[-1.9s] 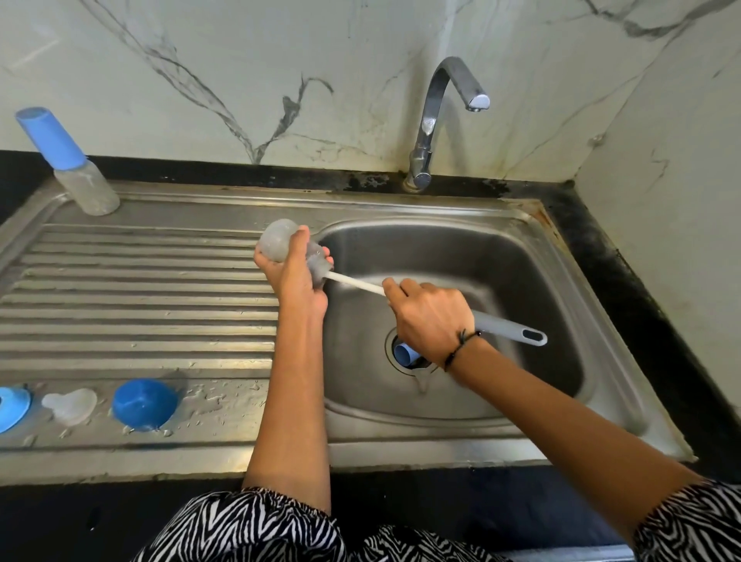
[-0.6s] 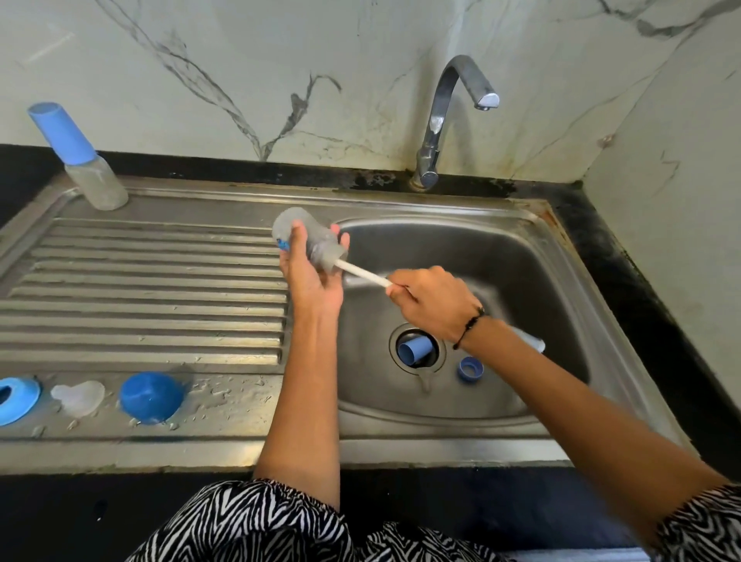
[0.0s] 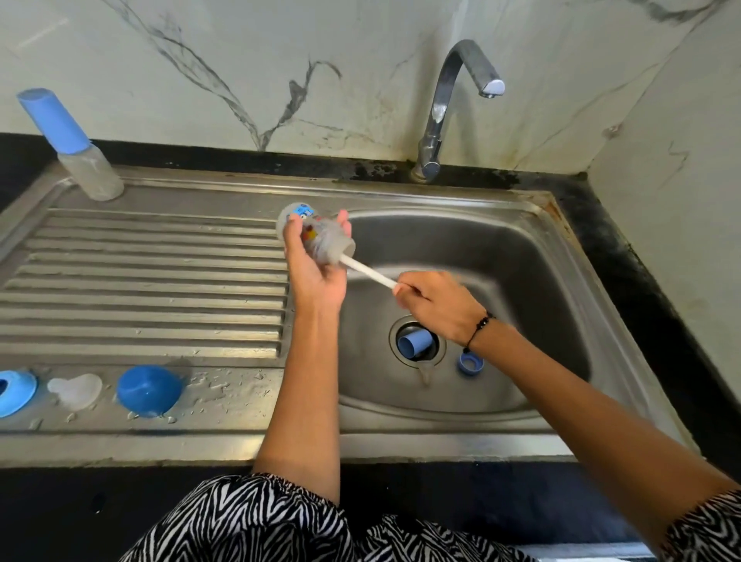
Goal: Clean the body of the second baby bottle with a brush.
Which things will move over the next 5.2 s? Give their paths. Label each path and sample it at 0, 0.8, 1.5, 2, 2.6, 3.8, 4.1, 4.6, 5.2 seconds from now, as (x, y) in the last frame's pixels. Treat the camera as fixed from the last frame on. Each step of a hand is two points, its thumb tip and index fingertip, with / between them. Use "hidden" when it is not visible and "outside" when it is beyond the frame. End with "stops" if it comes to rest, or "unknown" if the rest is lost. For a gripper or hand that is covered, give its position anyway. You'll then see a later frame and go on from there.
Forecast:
clear baby bottle body: (316, 233) (322, 233) (338, 229) (301, 245) (286, 247) (303, 217) (297, 232) (314, 224) (295, 235)
white and grey bottle brush: (388, 283) (387, 284) (398, 271) (387, 285) (388, 280) (367, 276) (382, 292) (382, 273) (381, 290)
left hand: (299, 210)/(316, 218) (314, 208)/(323, 214) (334, 212)/(339, 217) (315, 224)/(303, 238) (302, 224)/(284, 236) (288, 215)/(331, 217) (283, 226)/(324, 228) (317, 215)/(350, 228) (293, 223)/(320, 226)
right hand: (397, 282)/(408, 304) (391, 281)/(405, 301) (399, 268)/(414, 282) (401, 285)/(411, 299) (430, 280)/(415, 289) (380, 279)/(382, 301) (391, 292)/(400, 315) (386, 272)/(396, 274) (402, 319)/(405, 308)

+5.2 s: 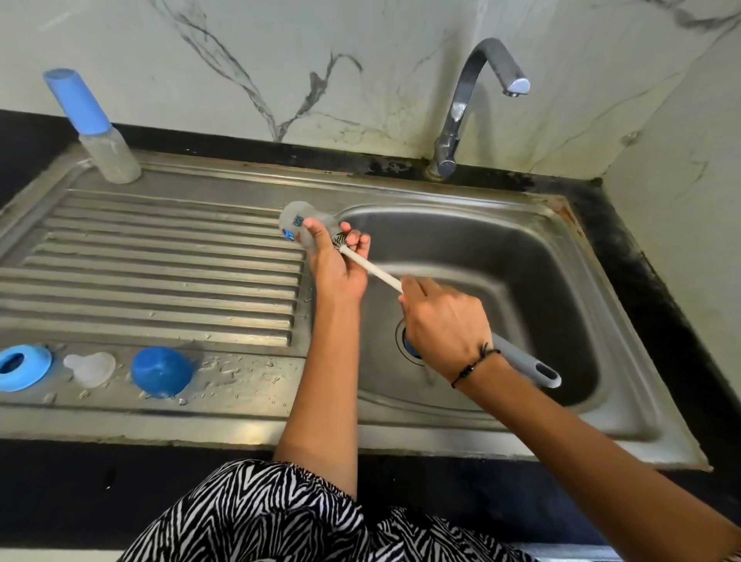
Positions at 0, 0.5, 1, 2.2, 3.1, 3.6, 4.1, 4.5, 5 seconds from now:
clear baby bottle body: (310, 226) (317, 205) (319, 222) (331, 216) (307, 223) (302, 222) (295, 225) (299, 228) (321, 218)
white and grey bottle brush: (395, 284) (399, 266) (397, 284) (391, 273) (401, 260) (406, 254) (402, 275) (385, 271) (386, 242)
left hand: (309, 214)/(335, 219) (336, 198)/(344, 202) (348, 217)/(344, 218) (348, 202)/(337, 202) (308, 198)/(303, 217) (303, 195)/(309, 208) (289, 201)/(307, 208) (291, 209)/(311, 211) (318, 197)/(330, 205)
right hand: (414, 314)/(418, 303) (411, 270)/(412, 273) (411, 293)/(411, 310) (394, 274)/(403, 284) (440, 258)/(418, 251) (428, 261)/(417, 257) (419, 270)/(406, 291) (396, 268)/(394, 273) (398, 240)/(398, 242)

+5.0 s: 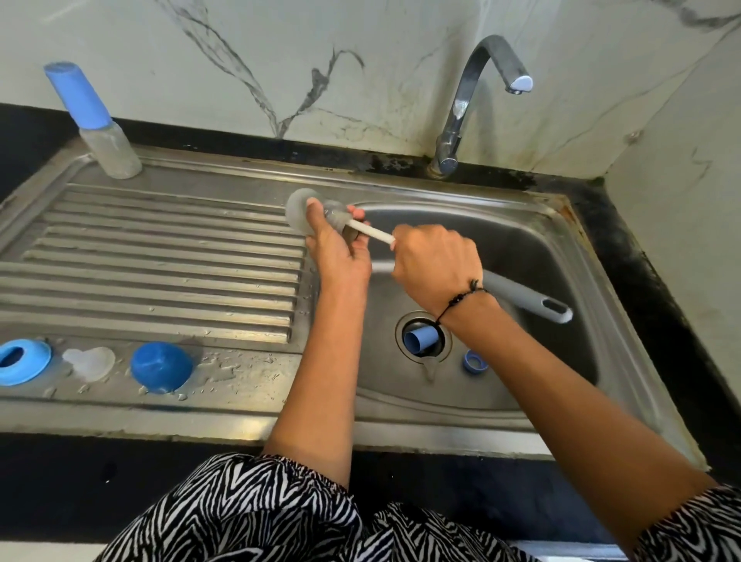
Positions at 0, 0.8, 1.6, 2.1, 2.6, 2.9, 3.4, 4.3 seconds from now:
clear baby bottle body: (322, 214) (310, 227) (325, 229) (322, 221) (321, 213) (323, 216) (335, 213) (337, 214)
white and grey bottle brush: (387, 239) (406, 254) (415, 272) (451, 267) (412, 258) (406, 257) (413, 247) (414, 251)
left hand: (319, 194)/(331, 202) (305, 204)/(320, 217) (333, 208)/(338, 216) (327, 202)/(330, 209) (349, 203)/(316, 219) (355, 210)/(314, 224) (364, 203)/(331, 218) (371, 211)/(353, 209)
right hand: (399, 237)/(399, 239) (450, 261)/(433, 268) (432, 271)/(431, 265) (465, 269)/(468, 257) (433, 272)/(426, 270) (424, 270)/(418, 266) (435, 260)/(428, 253) (435, 264)/(428, 258)

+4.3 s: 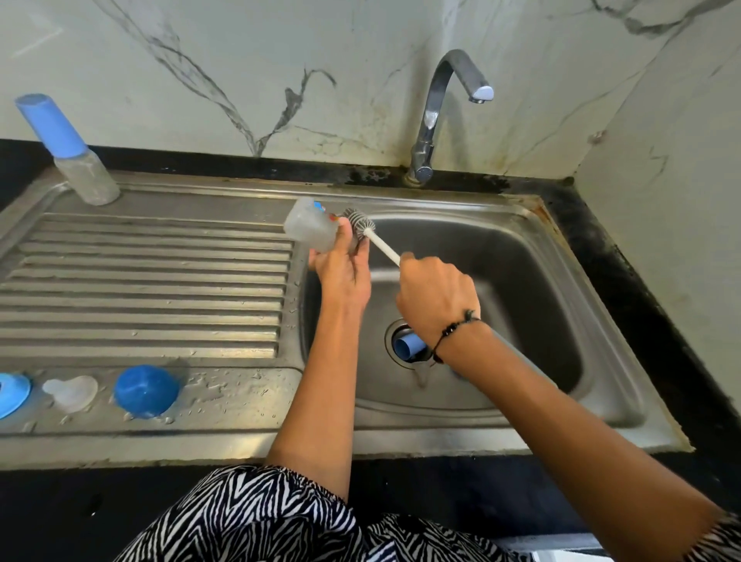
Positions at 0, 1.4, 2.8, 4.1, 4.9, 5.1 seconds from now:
clear baby bottle body: (317, 227) (334, 223) (335, 229) (339, 247) (375, 339) (379, 349)
white and grey bottle brush: (394, 257) (403, 246) (405, 260) (406, 285) (443, 328) (449, 328)
left hand: (350, 221)/(333, 221) (375, 238)/(359, 218) (346, 230)/(356, 225) (350, 241)/(366, 246) (389, 359)/(352, 332) (390, 364)/(367, 335)
right hand: (415, 269)/(408, 264) (425, 257)/(417, 255) (426, 274)/(419, 270) (427, 301)/(419, 299) (457, 334)/(455, 337) (462, 334)/(459, 336)

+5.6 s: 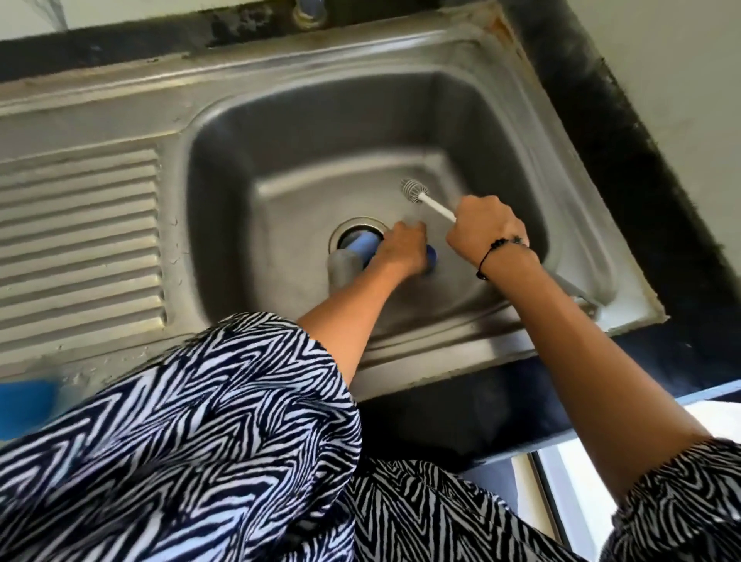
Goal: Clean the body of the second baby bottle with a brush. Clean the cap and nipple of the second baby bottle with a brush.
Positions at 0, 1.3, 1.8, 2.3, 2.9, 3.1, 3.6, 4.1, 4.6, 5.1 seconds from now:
white and grey bottle brush: (447, 213) (418, 176) (342, 208) (341, 205) (332, 175) (328, 217) (330, 210) (334, 179) (340, 197) (334, 213)
blue bottle screw ring: (427, 257) (352, 150) (256, 176) (236, 170) (236, 130) (226, 178) (231, 166) (250, 151) (258, 173) (241, 191)
left hand: (428, 251)/(416, 232) (335, 126)/(357, 137) (250, 141)/(245, 133) (130, 130)/(231, 86) (153, 121)/(217, 95) (157, 156)/(201, 103) (159, 162)/(226, 116) (190, 122)/(242, 117) (200, 156)/(253, 141) (183, 183)/(225, 143)
right hand: (468, 221)/(462, 215) (439, 178)/(430, 177) (364, 219)/(351, 237) (369, 212)/(361, 238) (353, 181)/(360, 211) (352, 221)/(363, 248) (348, 219)/(360, 243) (347, 177)/(358, 206) (355, 197)/(362, 214) (346, 209)/(364, 243)

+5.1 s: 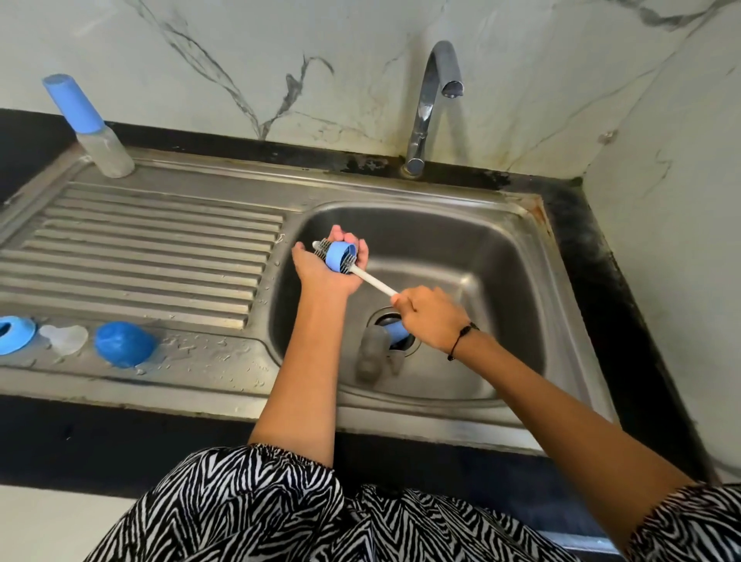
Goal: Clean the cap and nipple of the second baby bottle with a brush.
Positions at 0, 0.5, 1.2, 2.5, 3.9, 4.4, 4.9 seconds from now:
white and grey bottle brush: (388, 291) (377, 290) (396, 276) (393, 263) (381, 258) (387, 268) (381, 275)
blue bottle screw ring: (339, 257) (331, 256) (328, 248) (329, 231) (336, 245) (345, 250) (331, 240)
left hand: (300, 243)/(338, 229) (298, 240)/(339, 221) (326, 233)/(337, 240) (324, 216)/(334, 215) (329, 231)/(337, 233) (341, 238)/(344, 239) (323, 223)/(341, 213)
right hand: (396, 291)/(401, 318) (387, 290)/(399, 320) (430, 308)/(425, 292) (411, 266)/(400, 273) (412, 268)/(408, 280) (408, 270)/(404, 278) (387, 281)/(372, 298)

